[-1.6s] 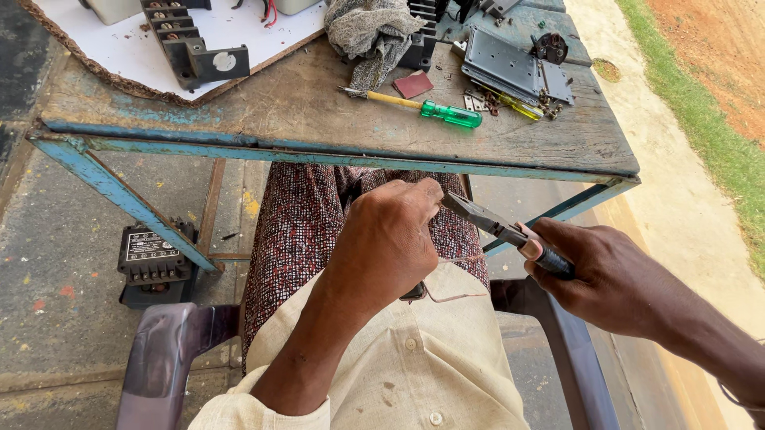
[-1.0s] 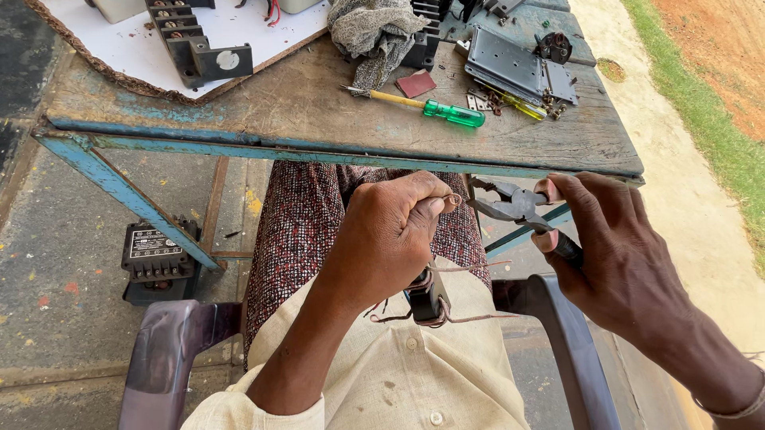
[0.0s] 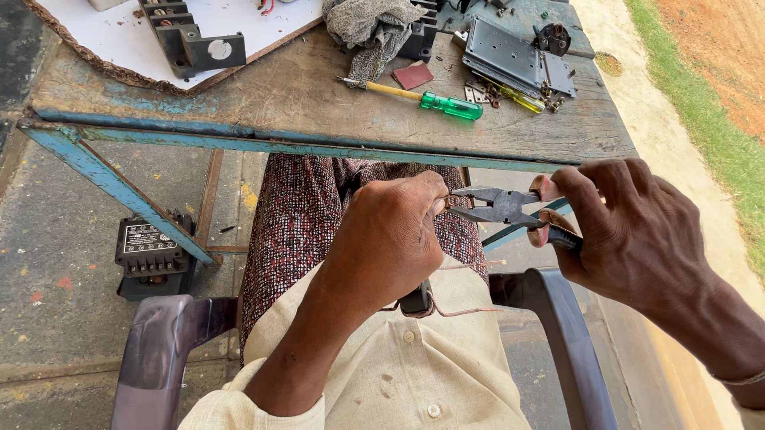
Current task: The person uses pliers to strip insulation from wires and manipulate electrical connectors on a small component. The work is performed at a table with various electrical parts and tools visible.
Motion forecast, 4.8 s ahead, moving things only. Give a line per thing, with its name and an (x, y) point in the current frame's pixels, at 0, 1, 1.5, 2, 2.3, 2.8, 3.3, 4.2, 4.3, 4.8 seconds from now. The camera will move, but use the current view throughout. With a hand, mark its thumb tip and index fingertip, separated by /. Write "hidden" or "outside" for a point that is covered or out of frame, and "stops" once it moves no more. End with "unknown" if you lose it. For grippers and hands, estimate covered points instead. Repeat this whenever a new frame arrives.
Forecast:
metal combination pliers: (509, 207) (558, 218) (547, 203) (548, 145) (551, 92) (566, 86) (570, 87) (572, 173) (572, 177) (585, 161)
black coil component with copper wires: (416, 295) (406, 270) (418, 279) (426, 280) (427, 285) (427, 283) (427, 278) (425, 266) stops
left hand: (434, 206)/(443, 198) (410, 179)/(426, 169) (432, 185)/(453, 145) (444, 190)/(466, 165) (450, 191)/(475, 164) (447, 201)/(472, 163) (445, 196)/(471, 166) (432, 182)/(448, 172) (429, 181)/(444, 174) (426, 178)/(439, 178)
right hand: (553, 227)/(556, 177) (570, 250)/(570, 205) (543, 266)/(518, 230) (517, 219)/(506, 188) (476, 174)/(484, 146) (478, 169)/(486, 136) (483, 171)/(485, 140) (510, 258)/(500, 212) (494, 256)/(497, 215) (499, 233)/(503, 202)

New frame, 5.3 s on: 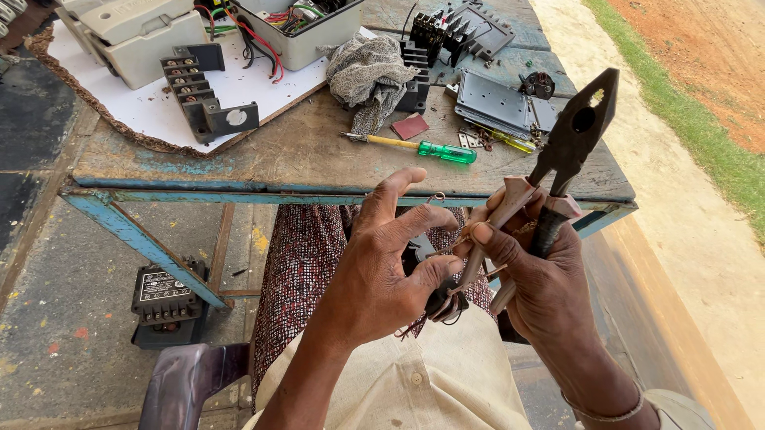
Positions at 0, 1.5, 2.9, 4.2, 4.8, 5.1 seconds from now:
metal combination pliers: (557, 167) (484, 240) (476, 242) (481, 244) (484, 247) (494, 266)
black coil component with copper wires: (428, 269) (410, 281) (419, 275) (457, 278) (456, 278) (474, 311)
left hand: (457, 270)/(449, 228) (424, 253)/(432, 235) (428, 236)/(419, 230) (455, 260)/(460, 245) (457, 253)/(455, 238) (467, 293)/(466, 280)
right hand: (486, 233)/(492, 207) (494, 276)/(496, 242) (473, 277)/(485, 261) (510, 271)/(511, 216) (517, 277)/(516, 225) (510, 261)/(514, 228)

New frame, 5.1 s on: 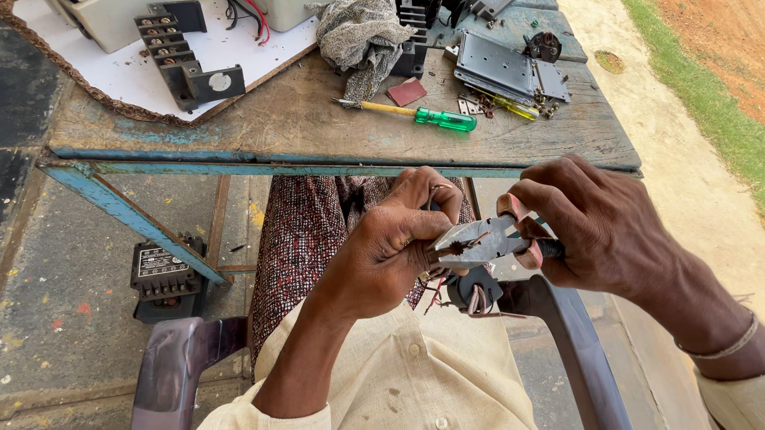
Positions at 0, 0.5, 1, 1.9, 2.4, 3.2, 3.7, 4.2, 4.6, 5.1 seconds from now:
metal combination pliers: (493, 239) (477, 216) (476, 212) (497, 232) (492, 264) (490, 231) (482, 214) (457, 215) (457, 216) (483, 216)
black coil component with copper wires: (471, 284) (448, 258) (447, 235) (460, 281) (437, 331) (445, 279) (450, 249) (436, 235) (436, 235) (436, 263)
left hand: (463, 266)/(462, 253) (450, 229)/(446, 217) (446, 198)/(431, 197) (452, 245)/(452, 238) (453, 286)/(466, 285) (442, 241)/(455, 241) (453, 208)/(440, 201) (431, 200)/(420, 197) (429, 201)/(416, 195) (431, 227)/(448, 219)
right hand: (509, 233)/(514, 198) (505, 237)/(506, 194) (512, 250)/(509, 201) (517, 229)/(514, 191) (509, 238)/(496, 215) (516, 235)/(505, 199) (509, 244)/(507, 198) (485, 254)/(488, 226) (480, 254)/(482, 233) (503, 240)/(504, 182)

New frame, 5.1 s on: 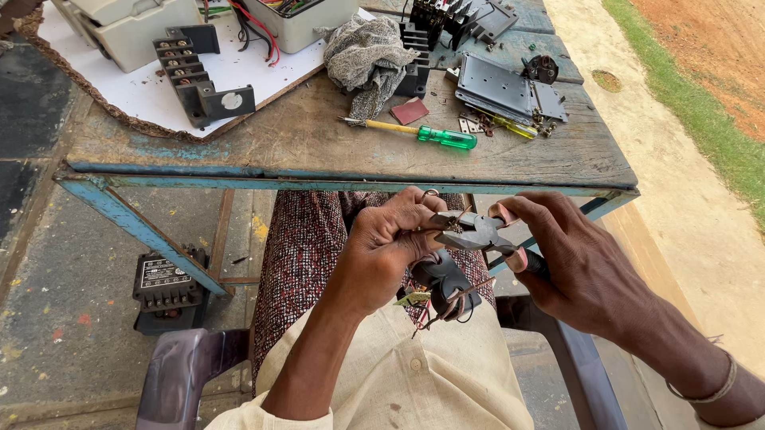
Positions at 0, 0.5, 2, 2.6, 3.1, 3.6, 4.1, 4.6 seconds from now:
metal combination pliers: (488, 233) (488, 248) (494, 228) (501, 229) (548, 191) (483, 224) (493, 222) (498, 229)
black coil component with copper wires: (442, 278) (442, 307) (438, 264) (440, 271) (438, 258) (430, 253) (427, 258) (429, 259)
left hand: (438, 244)/(454, 236) (455, 263)/(470, 257) (438, 224)/(447, 217) (445, 229)/(450, 227) (436, 216)/(445, 217) (432, 212)/(433, 199) (436, 222)/(435, 211) (440, 224)/(440, 211)
right hand: (508, 257)/(508, 200) (516, 246)/(507, 202) (514, 261)/(510, 217) (527, 244)/(531, 224) (561, 234)/(560, 194) (510, 257)/(512, 221) (513, 249)/(520, 221) (514, 261)/(517, 224)

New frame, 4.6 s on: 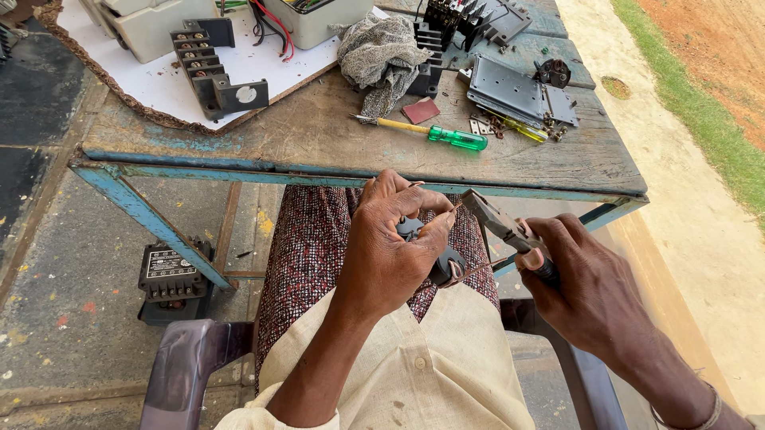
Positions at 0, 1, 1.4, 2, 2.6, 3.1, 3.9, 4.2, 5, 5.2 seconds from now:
black coil component with copper wires: (440, 258) (441, 251) (447, 254) (451, 254) (450, 254) (451, 253) (442, 269) (442, 269) stops
left hand: (452, 223)/(452, 210) (439, 215)/(448, 218) (445, 223)/(448, 219) (440, 230)/(444, 223) (431, 219)/(441, 230) (431, 223)/(451, 218) (457, 225)/(456, 216) (458, 225)/(471, 211) (450, 217)/(461, 202) (449, 219)/(462, 206)
right hand: (524, 262)/(528, 225) (528, 256)/(533, 230) (532, 258)/(539, 232) (529, 258)/(537, 231) (531, 259)/(536, 232) (530, 255)/(534, 230) (526, 261)/(529, 217) (525, 263)/(530, 225) (509, 238)/(519, 225) (504, 245)/(515, 217)

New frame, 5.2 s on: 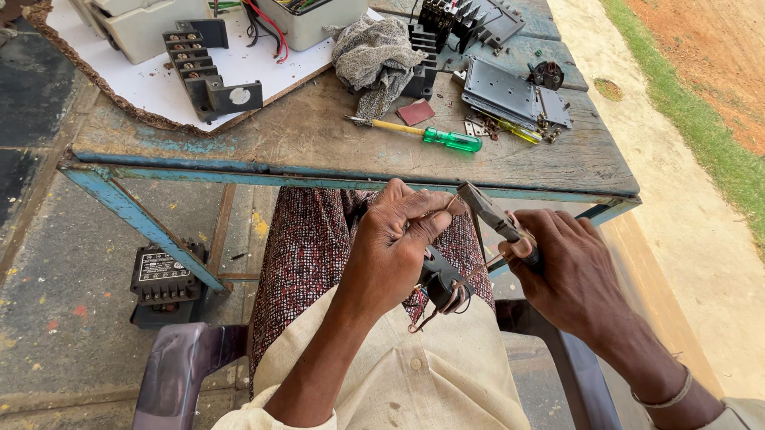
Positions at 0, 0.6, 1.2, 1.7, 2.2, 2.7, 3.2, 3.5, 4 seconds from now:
metal combination pliers: (501, 223) (505, 221) (504, 223) (504, 224) (502, 222) (506, 225) (519, 254) (513, 266) (518, 269)
black coil component with copper wires: (439, 275) (436, 276) (434, 279) (435, 278) (443, 280) (432, 272) (423, 281) (425, 285) (426, 288)
left hand: (447, 219)/(460, 206) (447, 220)/(454, 208) (447, 222)/(456, 204) (446, 222)/(454, 190) (447, 218)/(454, 196) (435, 213)/(445, 194) (444, 239)/(459, 214) (448, 245)/(465, 217) (449, 249)/(469, 216)
right hand: (501, 244)/(512, 217) (512, 251)/(515, 219) (516, 248)/(517, 219) (517, 249)/(519, 220) (506, 241)/(516, 232) (510, 259)/(512, 231) (544, 309)/(510, 296) (548, 324)/(517, 310) (554, 322)/(533, 332)

